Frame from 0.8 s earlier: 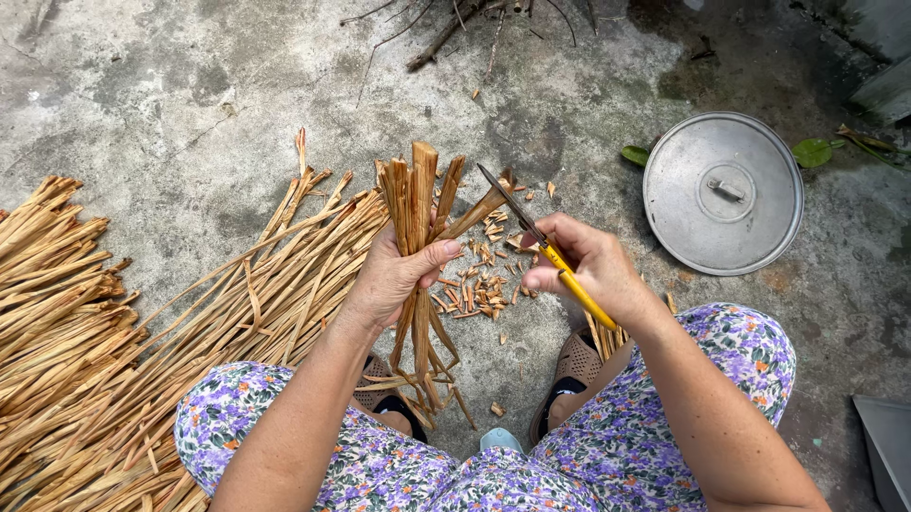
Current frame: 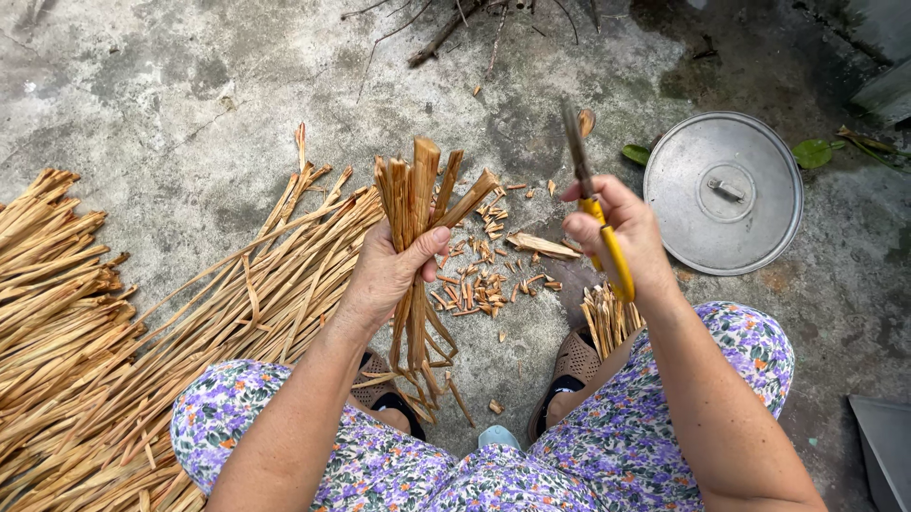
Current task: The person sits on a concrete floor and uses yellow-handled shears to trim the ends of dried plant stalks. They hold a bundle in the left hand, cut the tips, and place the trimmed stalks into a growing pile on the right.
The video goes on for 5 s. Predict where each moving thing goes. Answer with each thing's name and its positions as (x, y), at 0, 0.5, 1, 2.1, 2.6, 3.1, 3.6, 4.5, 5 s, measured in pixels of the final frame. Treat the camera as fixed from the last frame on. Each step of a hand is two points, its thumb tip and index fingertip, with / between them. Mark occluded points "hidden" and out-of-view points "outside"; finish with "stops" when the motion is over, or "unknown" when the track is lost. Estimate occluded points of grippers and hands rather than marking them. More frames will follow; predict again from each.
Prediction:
yellow-handled shears: (592, 208) (568, 197) (561, 203) (499, 245) (539, 221) (555, 198) (549, 203) (493, 250) (524, 225)
small bundle of dried stalks: (413, 256) (460, 276) (467, 284) (449, 263) (455, 269) (478, 270) (465, 270) (447, 262) (454, 264)
left hand: (443, 233)/(442, 227) (500, 282)/(494, 251) (502, 282)/(503, 266) (461, 229)/(463, 223) (483, 235)/(473, 230) (501, 255)/(507, 237) (486, 250)/(489, 250) (461, 226)/(457, 221) (469, 232)/(471, 224)
right hand: (558, 223)/(561, 203) (539, 222)/(543, 189) (523, 238)/(535, 195) (468, 271)/(487, 229) (495, 245)/(516, 206) (516, 229)/(526, 192) (516, 238)/(515, 198) (461, 286)/(482, 219) (494, 242)/(501, 213)

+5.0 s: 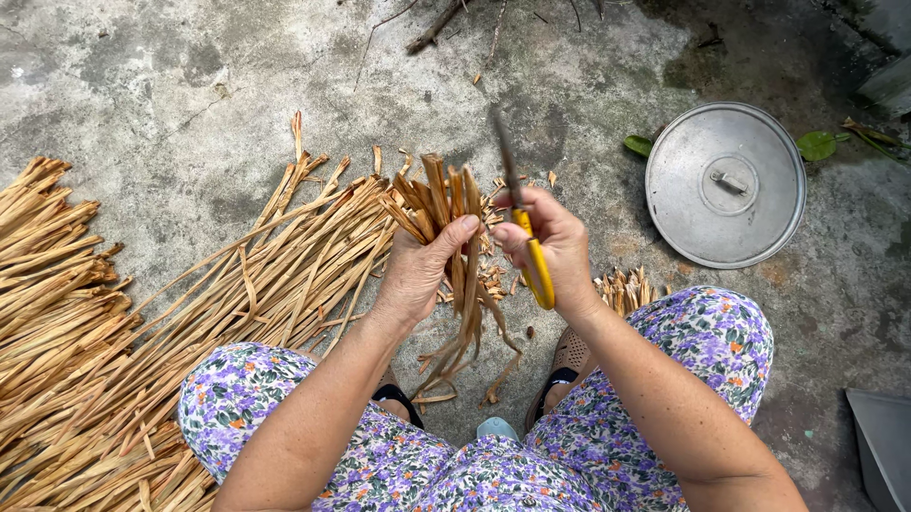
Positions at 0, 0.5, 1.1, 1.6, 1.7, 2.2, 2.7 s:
yellow-handled shears: (521, 215) (551, 212) (561, 204) (556, 202) (554, 202) (497, 242) (509, 226)
small bundle of dried stalks: (453, 253) (476, 265) (470, 265) (466, 265) (463, 261) (451, 252) (457, 258)
left hand: (467, 222)/(469, 213) (512, 263)/(496, 235) (483, 249)/(496, 240) (485, 253)/(486, 232) (478, 244)/(479, 231) (456, 219)/(459, 210) (460, 222)/(472, 219)
right hand: (491, 232)/(498, 203) (504, 235)/(527, 192) (522, 230)/(534, 190) (517, 231)/(526, 188) (510, 230)/(524, 182) (463, 268)/(486, 210) (486, 236)/(489, 219)

